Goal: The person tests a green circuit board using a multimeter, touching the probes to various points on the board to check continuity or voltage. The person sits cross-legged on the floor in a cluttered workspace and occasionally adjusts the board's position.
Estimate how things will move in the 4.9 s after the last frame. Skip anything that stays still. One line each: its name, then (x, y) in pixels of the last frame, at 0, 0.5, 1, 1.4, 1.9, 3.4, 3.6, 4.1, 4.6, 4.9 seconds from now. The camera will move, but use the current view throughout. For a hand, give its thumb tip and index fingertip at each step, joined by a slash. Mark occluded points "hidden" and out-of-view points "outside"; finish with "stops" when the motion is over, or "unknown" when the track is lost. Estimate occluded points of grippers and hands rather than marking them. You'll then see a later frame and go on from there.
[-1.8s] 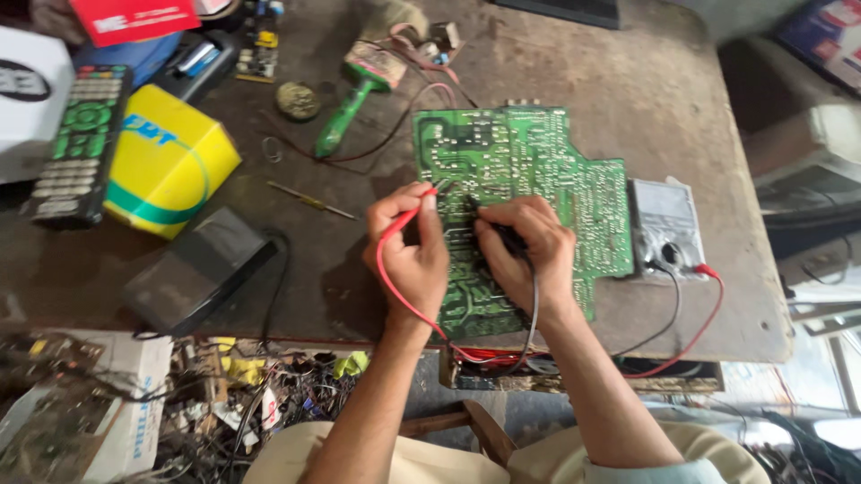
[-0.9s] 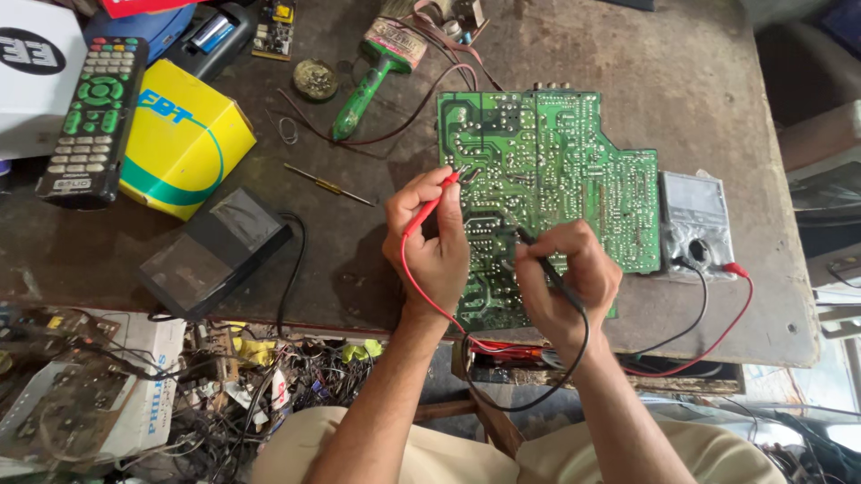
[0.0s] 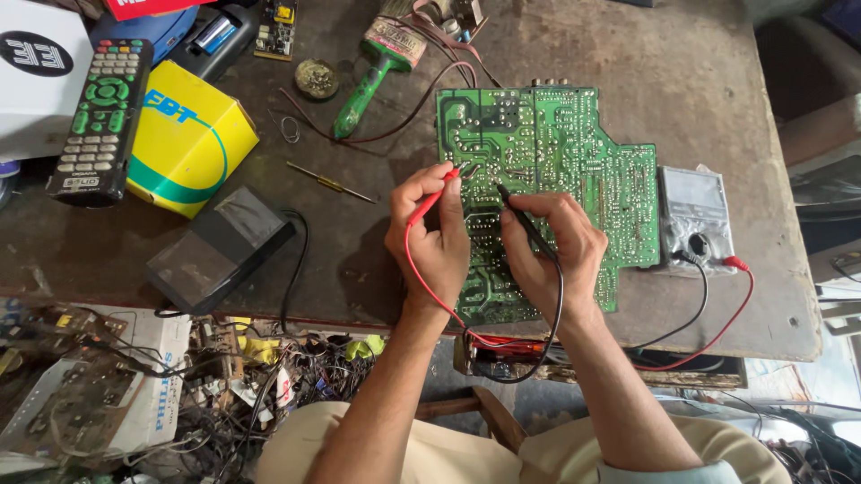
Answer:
green circuit board: (538, 199) (538, 199) (538, 199) (538, 199) (538, 199) (538, 199) (538, 199) (528, 192) (523, 195) (518, 210)
red multimeter probe: (433, 195) (435, 196) (435, 196) (432, 196) (436, 194) (608, 384) (631, 384) (700, 367) (717, 364) (731, 366)
black multimeter probe: (522, 216) (519, 213) (516, 214) (514, 216) (581, 245) (628, 363) (653, 362) (720, 345) (738, 340) (755, 344)
left hand: (453, 182)/(436, 181) (452, 182)/(437, 183) (451, 182)/(438, 184) (449, 181)/(435, 183) (454, 181)/(437, 182) (595, 407)/(592, 396) (611, 397)/(602, 378) (562, 293)/(554, 298) (530, 307)/(522, 315) (509, 358)/(499, 361)
right hand: (510, 213)/(520, 201) (505, 208)/(514, 196) (501, 208)/(507, 194) (499, 209)/(504, 194) (563, 232)/(573, 221) (609, 410)/(613, 373) (635, 396)/(637, 374) (710, 368)/(686, 349) (749, 384)/(703, 353) (772, 395)/(722, 362)

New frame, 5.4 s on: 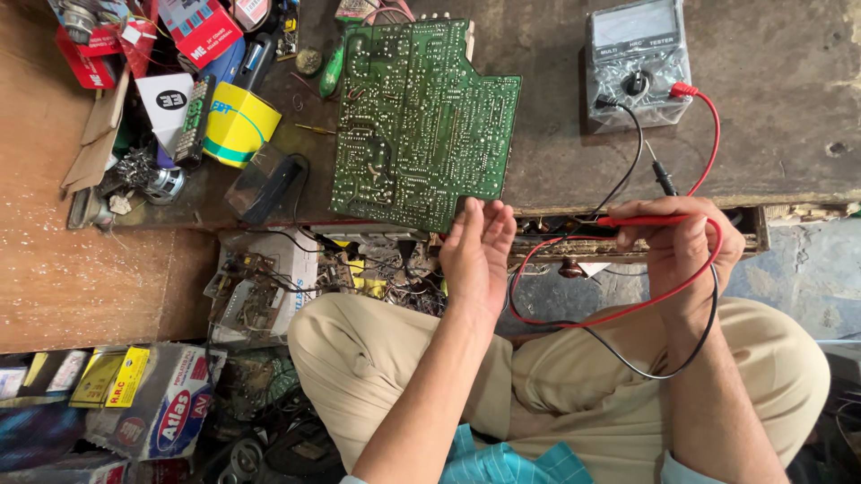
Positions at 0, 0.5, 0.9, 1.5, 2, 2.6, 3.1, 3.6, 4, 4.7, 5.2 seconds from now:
red multimeter probe: (636, 221) (634, 224) (628, 228) (622, 230) (620, 230) (620, 230) (620, 228) (621, 229) (621, 230) (619, 233) (599, 233)
black multimeter probe: (665, 181) (661, 185) (652, 187) (645, 191) (642, 191) (643, 190) (644, 189) (645, 190) (643, 191) (641, 194) (621, 195)
left hand: (473, 205)/(482, 204) (472, 197)/(475, 200) (477, 197)/(476, 199) (478, 199)/(476, 197) (475, 199)/(471, 201) (475, 198)/(474, 198) (476, 198)/(471, 199) (476, 197)/(474, 197) (476, 198)/(467, 202) (478, 198)/(468, 205) (490, 189)/(487, 194)
right hand: (696, 228)/(649, 215) (693, 232)/(644, 218) (685, 235)/(637, 221) (679, 234)/(629, 223) (676, 235)/(627, 224) (676, 235)/(627, 224) (676, 231)/(627, 222) (676, 231)/(627, 223) (676, 233)/(627, 224) (672, 237)/(625, 224) (653, 234)/(612, 223)

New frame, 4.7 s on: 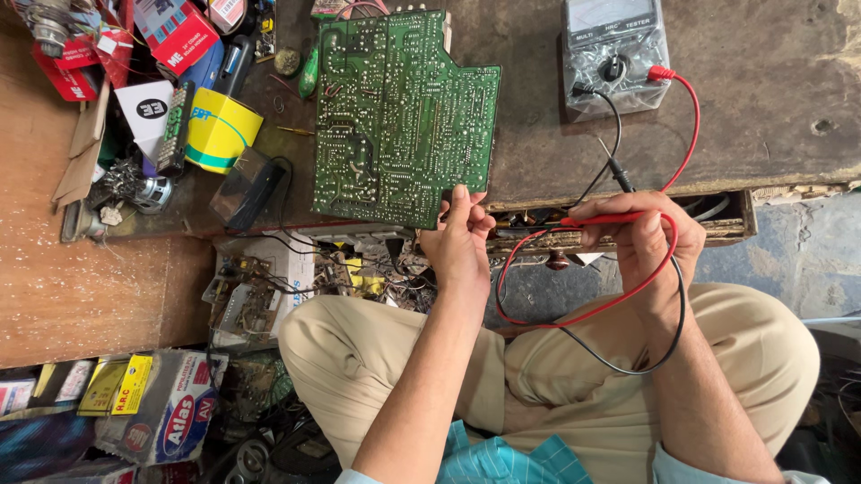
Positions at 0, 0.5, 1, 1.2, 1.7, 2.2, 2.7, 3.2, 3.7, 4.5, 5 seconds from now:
red multimeter probe: (600, 219) (580, 220) (569, 226) (569, 227) (568, 227) (569, 227) (590, 201) (551, 204) (531, 201) (542, 201) (533, 204)
black multimeter probe: (622, 177) (601, 179) (586, 188) (584, 188) (585, 188) (586, 187) (617, 180) (587, 168) (556, 166) (567, 164) (555, 167)
left hand: (459, 188)/(451, 196) (472, 179)/(470, 184) (476, 179)/(477, 178) (478, 179)/(479, 179) (478, 178)/(477, 182) (478, 178)/(479, 180) (478, 181)/(480, 181) (481, 177)/(490, 174) (478, 178)/(484, 174) stops
right hand: (653, 221)/(607, 209) (634, 219)/(594, 208) (614, 224)/(581, 212) (615, 225)/(581, 213) (615, 226)/(581, 214) (606, 223)/(582, 213) (593, 204)/(600, 193) (547, 204)/(570, 198) (521, 198)/(531, 200) (534, 197)/(547, 200) (521, 200)/(533, 201)

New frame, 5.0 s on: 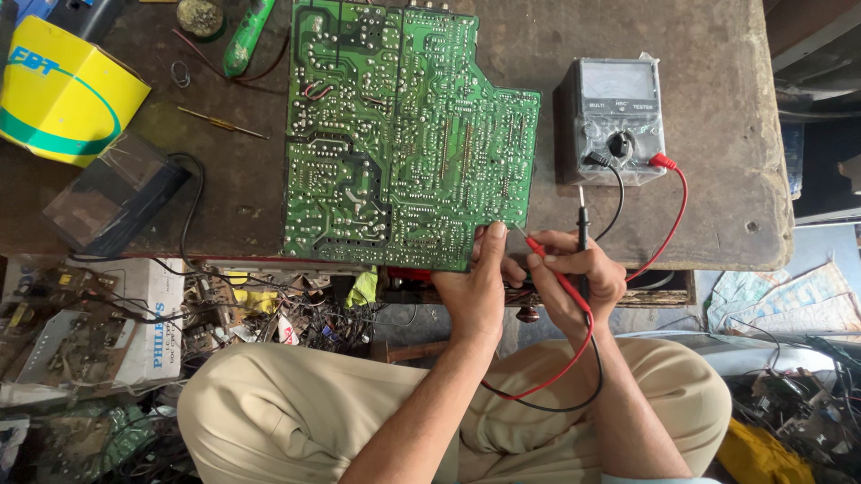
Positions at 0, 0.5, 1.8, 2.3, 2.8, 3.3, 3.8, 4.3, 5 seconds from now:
red multimeter probe: (550, 263) (533, 260) (534, 268) (533, 273) (533, 273) (534, 274) (542, 270) (555, 273) (688, 440)
black multimeter probe: (583, 233) (574, 234) (577, 236) (576, 242) (576, 245) (579, 245) (590, 243) (600, 241) (756, 369)
left hand: (498, 226)/(495, 226) (498, 228)/(493, 236) (496, 227)/(490, 223) (496, 228)/(488, 223) (496, 228)/(488, 224) (497, 229)/(488, 222) (497, 229)/(488, 221) (501, 227)/(493, 223) outside
right hand: (534, 255)/(555, 262) (522, 256)/(541, 266) (520, 259)/(539, 267) (522, 260)/(538, 270) (521, 257)/(537, 272) (524, 263)/(541, 276) (530, 259)/(547, 276) (544, 258)/(564, 272) (637, 456)/(681, 418)

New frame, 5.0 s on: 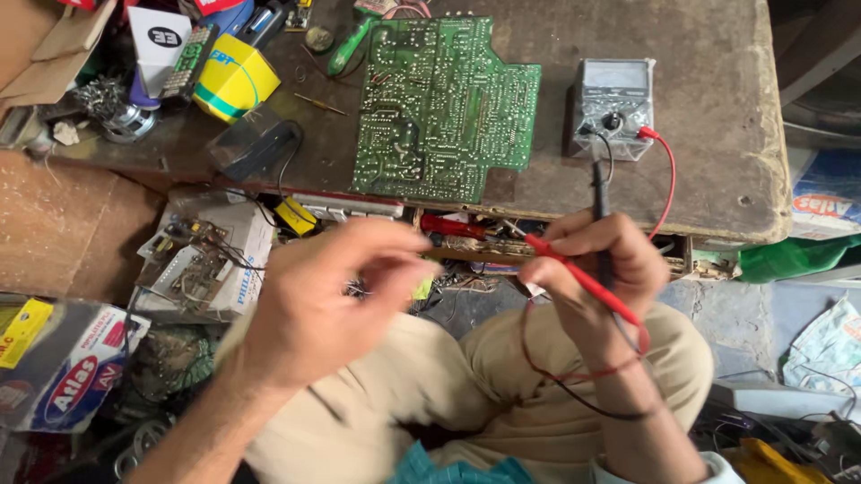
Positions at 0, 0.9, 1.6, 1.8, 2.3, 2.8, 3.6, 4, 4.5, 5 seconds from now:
red multimeter probe: (562, 265) (455, 175) (418, 136) (432, 145) (442, 150) (457, 159) stops
black multimeter probe: (601, 208) (645, 271) (549, 202) (529, 198) (535, 211) (542, 226) (541, 216) (535, 222) (544, 213) (555, 202)
left hand: (422, 276)/(412, 250) (480, 172)/(475, 155) (437, 130)/(431, 119) (451, 140)/(448, 123) (461, 152)/(458, 136) (474, 166)/(468, 147) (474, 168)/(468, 154) stops
right hand: (523, 269)/(564, 257) (616, 279)/(612, 282) (532, 197)/(537, 187) (511, 202)/(520, 186) (521, 210)/(525, 192) (528, 216)/(537, 211) (528, 203)/(534, 201) (520, 209)/(527, 204) (525, 205)/(528, 200) (532, 200)/(533, 188)

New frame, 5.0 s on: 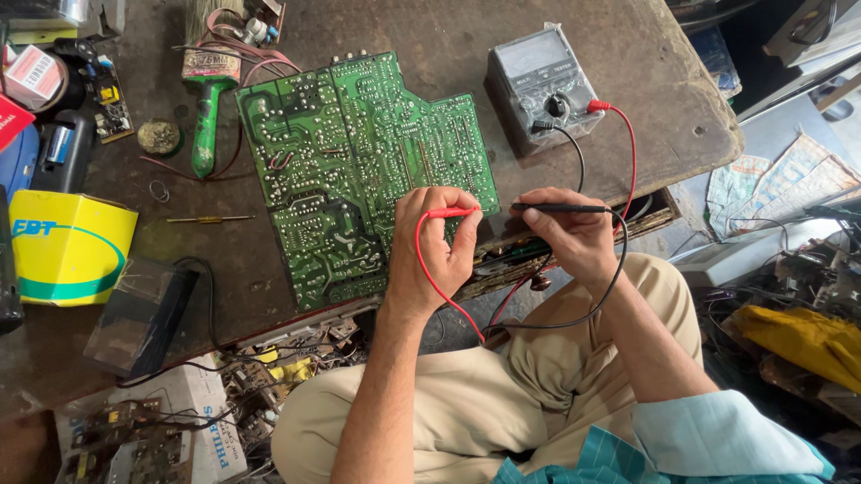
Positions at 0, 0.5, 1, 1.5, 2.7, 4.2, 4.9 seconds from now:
red multimeter probe: (452, 212) (452, 214) (451, 211) (453, 212) (454, 214) (454, 213) (434, 208)
left hand: (477, 212)/(470, 207) (478, 214)/(470, 208) (478, 212)/(469, 208) (482, 210)/(469, 206) (481, 213)/(470, 208) (479, 214)/(470, 208) (458, 198)/(445, 193)
right hand: (530, 214)/(524, 200) (531, 216)/(524, 204) (534, 214)/(527, 203) (540, 219)/(532, 208) (526, 224)/(524, 214) (528, 223)/(525, 213) (551, 212)/(553, 194)

